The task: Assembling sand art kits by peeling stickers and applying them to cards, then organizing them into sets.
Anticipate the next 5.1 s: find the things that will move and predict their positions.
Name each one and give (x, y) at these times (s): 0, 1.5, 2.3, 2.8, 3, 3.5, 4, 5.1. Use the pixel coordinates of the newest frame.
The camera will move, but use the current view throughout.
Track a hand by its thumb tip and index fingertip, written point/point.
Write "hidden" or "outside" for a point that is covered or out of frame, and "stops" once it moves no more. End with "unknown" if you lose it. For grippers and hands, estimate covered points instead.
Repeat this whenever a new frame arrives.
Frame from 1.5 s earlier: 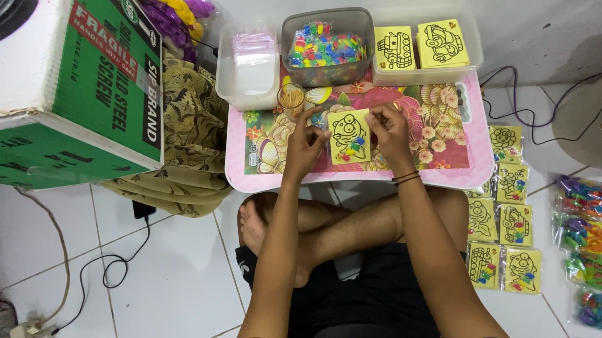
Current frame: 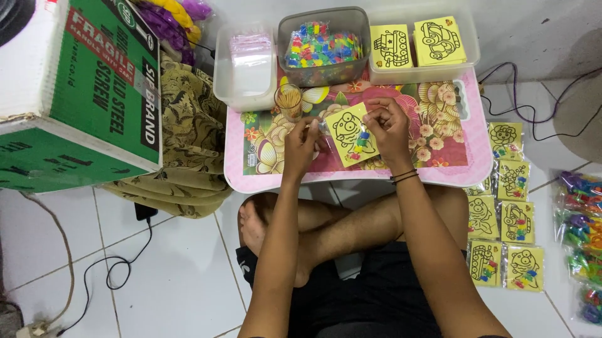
bagged yellow fish card kit: (351, 135) (348, 133) (380, 119) (488, 137) (527, 158) (527, 214) (517, 217) (472, 136)
left hand: (315, 122)/(323, 121) (323, 133)/(308, 107) (320, 131)/(324, 124) (327, 128)/(332, 127) (329, 129)/(333, 127) (331, 131)/(335, 130) (328, 133)/(333, 133) (323, 130)/(328, 128)
right hand: (366, 114)/(370, 102) (362, 119)/(363, 116) (393, 117)/(394, 105) (511, 143)/(520, 122) (545, 171)/(557, 147) (540, 223)/(551, 205) (532, 223)/(538, 211) (484, 141)/(482, 135)

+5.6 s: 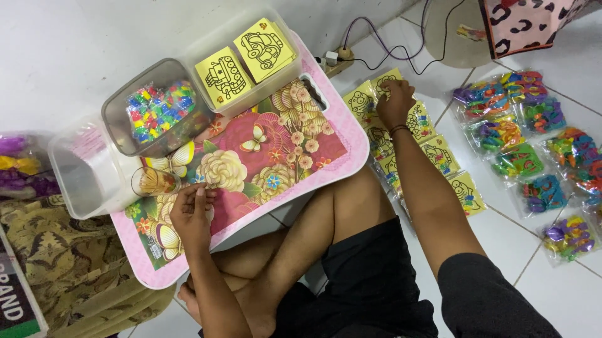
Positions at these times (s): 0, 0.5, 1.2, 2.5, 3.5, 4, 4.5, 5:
clear plastic sleeve: hidden hidden hidden (63, 173) (195, 192) (224, 200) (221, 200) (212, 196)
left hand: (200, 189)/(205, 184) (202, 191)/(206, 184) (198, 197)/(202, 189) (194, 198)/(201, 192) (204, 198)/(210, 199) (214, 202)/(217, 196) (213, 204)/(213, 208) (203, 200)/(210, 206)
right hand: (383, 95)/(381, 88) (349, 31)/(345, 22) (89, 175)/(73, 176) (61, 164)/(63, 165) (240, 184)/(226, 186) (228, 180)/(227, 180) (224, 180)/(226, 179) (223, 181)/(216, 174)

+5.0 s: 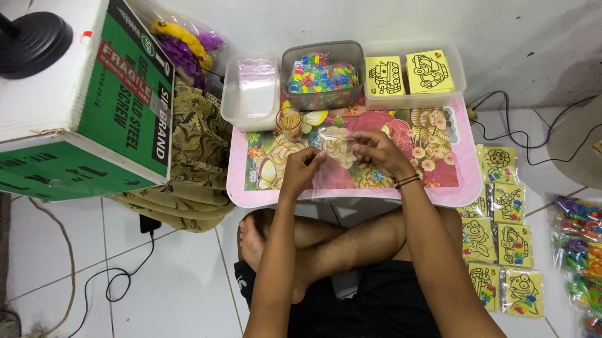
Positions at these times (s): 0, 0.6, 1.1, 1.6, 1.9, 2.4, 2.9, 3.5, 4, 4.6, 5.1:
clear plastic sleeve: (334, 155) (334, 162) (334, 160) (338, 150) (343, 134) (345, 149) (352, 142) (342, 150) (339, 152) (339, 149) (344, 154)
left hand: (326, 154)/(326, 162) (330, 159)/(325, 161) (330, 156)/(324, 160) (324, 152)/(326, 159) (326, 154)/(326, 155) (336, 165)/(349, 156) (328, 162)/(337, 179) (332, 155)/(333, 147) (329, 153)/(328, 155) (334, 147)/(333, 146) (338, 151)/(335, 149)
right hand: (352, 147)/(347, 140) (355, 145)/(355, 127) (346, 150)/(345, 150) (355, 133)/(354, 141) (362, 125)/(356, 116) (352, 138)/(344, 149) (355, 137)/(349, 153) (357, 143)/(352, 141) (356, 139)/(353, 139) (349, 143)/(350, 127) (367, 122)/(360, 135)

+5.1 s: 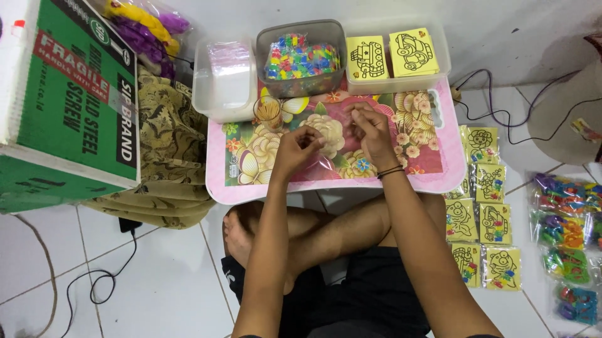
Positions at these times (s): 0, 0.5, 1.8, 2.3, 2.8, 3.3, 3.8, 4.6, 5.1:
yellow car picture card: (413, 52) (413, 52) (415, 46) (415, 49) (407, 24) (385, 88) (364, 104) (351, 123) (343, 132)
right hand: (355, 111)/(347, 124) (359, 108)/(348, 121) (400, 74)/(421, 66) (406, 73)/(421, 64) (441, 37)/(436, 28) (397, 98)/(419, 81) (375, 111)/(392, 87) (366, 121)/(372, 100) (367, 121)/(365, 112)

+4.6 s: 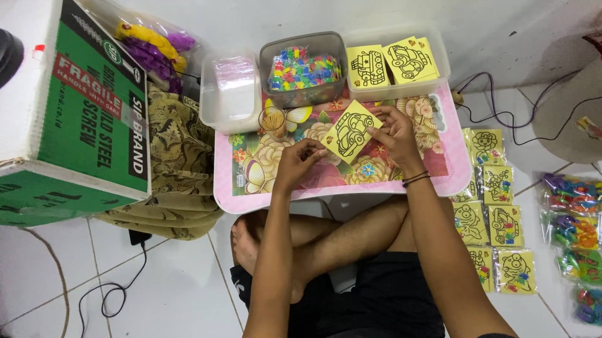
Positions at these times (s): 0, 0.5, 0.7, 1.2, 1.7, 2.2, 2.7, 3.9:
clear plastic sleeve: (326, 161) (332, 156) (333, 155) (338, 151) (339, 150) (336, 155) (336, 156) (344, 147)
yellow car picture card: (352, 131) (344, 140) (343, 139) (340, 146) (335, 154) (332, 158) (332, 160) (339, 150)
right hand: (366, 129)/(370, 108) (367, 129)/(364, 120) (368, 127)/(366, 119) (367, 129)/(360, 126) (363, 137)/(356, 134) (355, 152)/(349, 140) (357, 147)/(351, 141) (356, 143)/(356, 126)

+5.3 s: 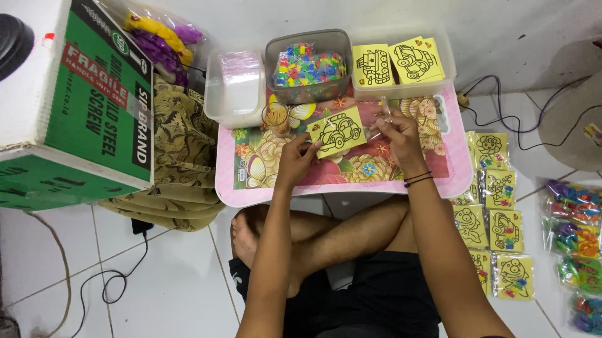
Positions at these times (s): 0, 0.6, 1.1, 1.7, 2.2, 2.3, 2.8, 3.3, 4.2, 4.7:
clear plastic sleeve: (348, 130) (336, 131) (331, 133) (326, 139) (322, 140) (321, 141) (325, 138) (331, 147) stops
yellow car picture card: (337, 131) (325, 135) (320, 137) (320, 141) (317, 142) (317, 142) (316, 140) (321, 150) stops
small packet of colored sand: hidden hidden hidden hidden hidden (307, 54) (330, 59) (366, 133) (324, 142) (312, 146)
left hand: (320, 143)/(318, 147) (308, 147)/(310, 139) (301, 148)/(302, 145) (301, 153)/(303, 153) (299, 153)/(302, 149) (298, 153)/(302, 150) (298, 152)/(294, 160) (301, 160)/(302, 159) (302, 160)/(303, 164) (306, 162)/(304, 166)
right hand: (376, 120)/(371, 125) (390, 112)/(378, 119) (394, 103)/(390, 99) (325, 59)/(318, 55) (313, 60)/(307, 54) (313, 57)/(304, 54) (339, 61)/(334, 39) (381, 132)/(382, 120) (336, 146)/(348, 112) (328, 145)/(331, 138)

